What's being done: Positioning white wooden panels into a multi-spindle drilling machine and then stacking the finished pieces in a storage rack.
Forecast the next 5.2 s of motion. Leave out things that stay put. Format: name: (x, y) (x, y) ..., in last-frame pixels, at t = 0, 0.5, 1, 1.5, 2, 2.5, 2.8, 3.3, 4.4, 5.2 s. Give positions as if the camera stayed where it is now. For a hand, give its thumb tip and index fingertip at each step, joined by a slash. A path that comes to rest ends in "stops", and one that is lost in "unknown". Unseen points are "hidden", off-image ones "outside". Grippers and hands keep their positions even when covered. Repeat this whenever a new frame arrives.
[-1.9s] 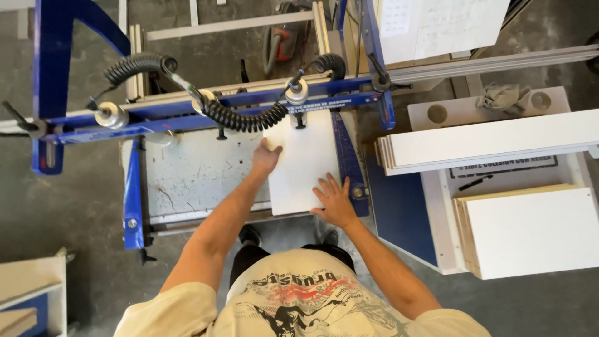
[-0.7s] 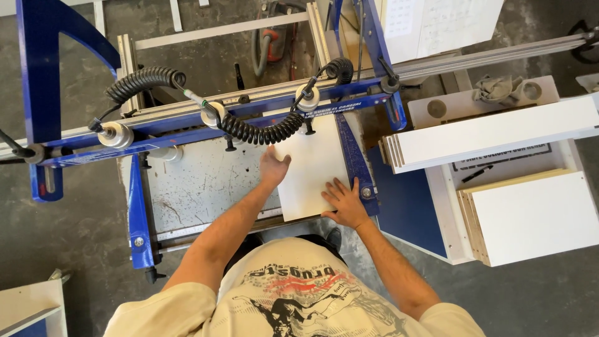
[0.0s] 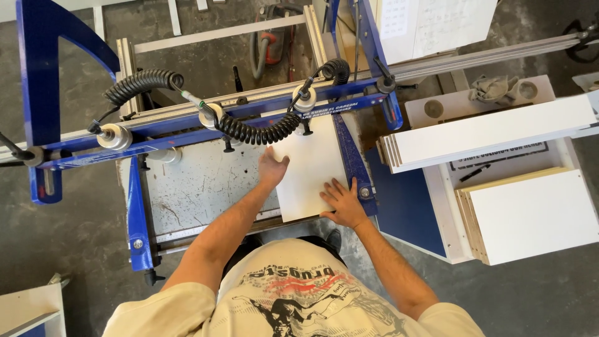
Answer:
white rectangular wooden panel: (307, 163) (307, 163) (306, 162) (312, 170) (308, 173) (299, 207) (299, 224) (389, 302) (572, 238) (580, 231)
left hand: (287, 159)/(271, 150) (289, 160)/(272, 150) (290, 159)/(272, 150) (291, 158)/(271, 149) (287, 179)/(272, 173) (272, 222)/(263, 227) (275, 231)/(270, 241) (366, 270)/(380, 298) (489, 235)/(467, 230) (510, 244)/(483, 237)
right hand: (317, 214)/(320, 194) (317, 214)/(319, 194) (318, 214)/(320, 194) (318, 215)/(319, 195) (319, 218)/(320, 195) (330, 222)/(336, 211) (326, 230)/(332, 233) outside/(408, 322) outside (587, 209)/(598, 200)

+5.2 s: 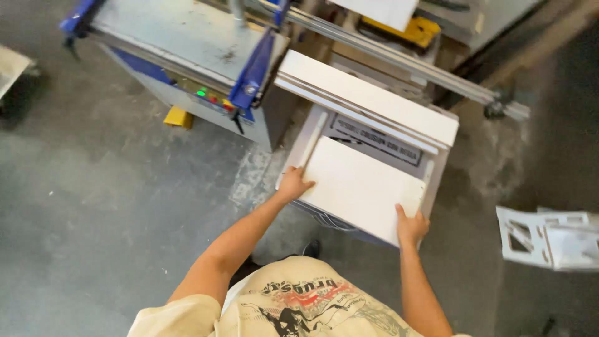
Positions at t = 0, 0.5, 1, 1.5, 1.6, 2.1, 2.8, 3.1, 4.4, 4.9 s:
white rectangular wooden panel: (361, 190) (335, 176) stops
white rectangular wooden panel: hidden hidden outside outside outside outside outside outside (67, 99) (100, 42)
left hand: (314, 183)/(303, 173) (138, 242)/(140, 242) outside outside outside outside outside outside outside outside/(7, 22)
right hand: (397, 205)/(414, 210) (202, 190)/(210, 196) (30, 199)/(42, 203) outside outside outside outside outside outside (54, 37)/(67, 43)

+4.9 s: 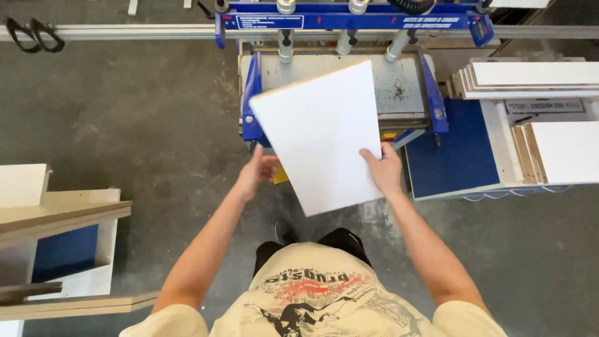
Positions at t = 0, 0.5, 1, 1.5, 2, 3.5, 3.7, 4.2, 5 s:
white rectangular wooden panel: (325, 138) (305, 133) (299, 120) (298, 101) (304, 88) (289, 96) (288, 98) stops
left hand: (259, 145)/(279, 161) (287, 147)/(287, 162) (283, 128)/(284, 144) (291, 132)/(281, 108) (291, 127)/(282, 103) (303, 116)/(300, 82) stops
right hand: (361, 151)/(370, 151) (331, 121)/(334, 132) (327, 144)/(335, 123) (320, 134)/(326, 110) (318, 119)/(325, 99) (315, 77)/(319, 69) (314, 81)/(318, 71) (312, 79)/(317, 68) (311, 70)/(317, 60)

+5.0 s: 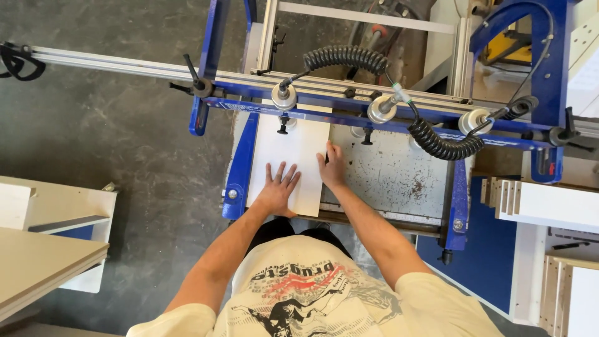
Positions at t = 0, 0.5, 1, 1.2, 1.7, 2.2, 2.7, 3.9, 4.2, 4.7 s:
white rectangular wooden panel: (290, 157) (290, 157) (289, 156) (289, 157) (290, 156) (288, 157) (290, 162) (361, 196) (396, 194) (418, 184)
left hand: (295, 217)/(300, 173) (295, 217)/(300, 173) (295, 217)/(301, 173) (295, 217)/(300, 173) (295, 217)/(300, 173) (295, 217)/(299, 174) (296, 221)/(300, 176) (333, 216)/(324, 206) (370, 218)/(359, 208) (390, 205)/(376, 196)
right hand: (319, 153)/(329, 141) (318, 153)/(329, 140) (317, 153)/(328, 140) (318, 153)/(328, 141) (318, 153)/(328, 140) (317, 153)/(328, 141) (309, 208)/(324, 184) (368, 258)/(386, 235) (402, 254)/(418, 232) (419, 239)/(431, 219)

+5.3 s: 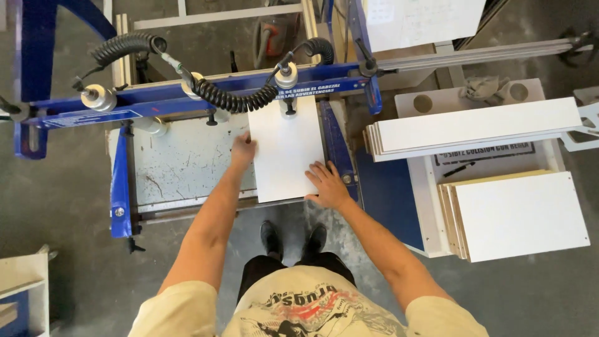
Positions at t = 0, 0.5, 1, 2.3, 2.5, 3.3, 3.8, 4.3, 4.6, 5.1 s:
left hand: (259, 140)/(249, 136) (262, 139)/(253, 133) (264, 140)/(251, 133) (265, 142)/(253, 136) (265, 141)/(253, 136) (265, 143)/(253, 134) (265, 142)/(253, 134) (265, 142)/(253, 134) (264, 141)/(251, 133) (270, 148)/(255, 142)

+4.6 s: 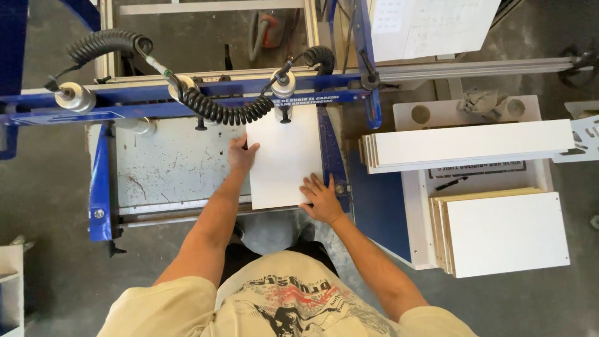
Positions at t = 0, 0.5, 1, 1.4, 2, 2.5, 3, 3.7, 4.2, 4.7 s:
white rectangular wooden panel: (285, 153) (285, 161) (278, 184) (266, 220) (391, 315) (541, 290) (559, 262) (550, 258) (504, 297) hidden
left hand: (257, 145)/(244, 136) (263, 153)/(248, 146) (266, 216)/(253, 206) (242, 220)/(241, 228) (353, 276)/(361, 286) (436, 250)/(431, 244) (487, 250)/(452, 248) (485, 264)/(456, 259) outside outside
right hand: (298, 203)/(299, 188) (298, 205)/(301, 189) (283, 235)/(296, 203) (295, 229)/(305, 227) (449, 263)/(521, 260) (556, 261)/(564, 256) (567, 233)/(572, 233) (543, 224)/(563, 226) (330, 334)/(331, 334) outside

